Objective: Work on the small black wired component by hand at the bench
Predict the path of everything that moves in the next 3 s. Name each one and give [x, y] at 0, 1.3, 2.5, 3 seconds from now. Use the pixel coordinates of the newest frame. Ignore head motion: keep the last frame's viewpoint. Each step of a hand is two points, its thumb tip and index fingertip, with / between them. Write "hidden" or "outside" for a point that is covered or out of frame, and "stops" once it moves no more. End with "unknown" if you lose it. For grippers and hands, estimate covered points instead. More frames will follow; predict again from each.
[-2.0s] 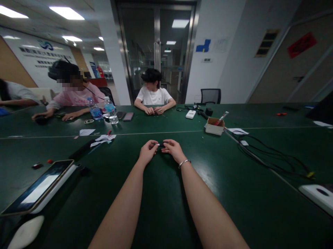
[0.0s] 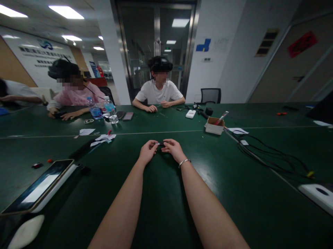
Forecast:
right hand: [163, 143]/[164, 141] [163, 143]/[164, 141] [162, 148]/[163, 143] [163, 149]/[160, 143]

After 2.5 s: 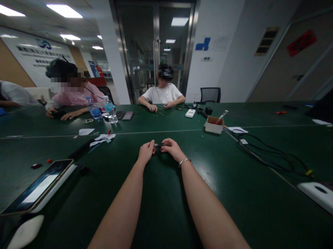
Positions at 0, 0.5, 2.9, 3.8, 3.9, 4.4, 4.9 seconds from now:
black cylindrical connector body: [161, 145] [161, 145] [214, 146] [219, 148] [219, 149] [223, 150] [223, 150]
small black connector cap: [155, 147] [155, 146] [132, 151] [147, 147] [147, 146] [156, 146] [158, 146]
left hand: [154, 140]/[156, 147] [154, 140]/[156, 147] [135, 150]/[136, 146] [153, 147]/[153, 145] [153, 147]/[153, 144] [158, 146]/[158, 143] [156, 146]/[157, 144]
right hand: [162, 148]/[162, 142] [163, 149]/[159, 143] [211, 142]/[215, 143] unknown

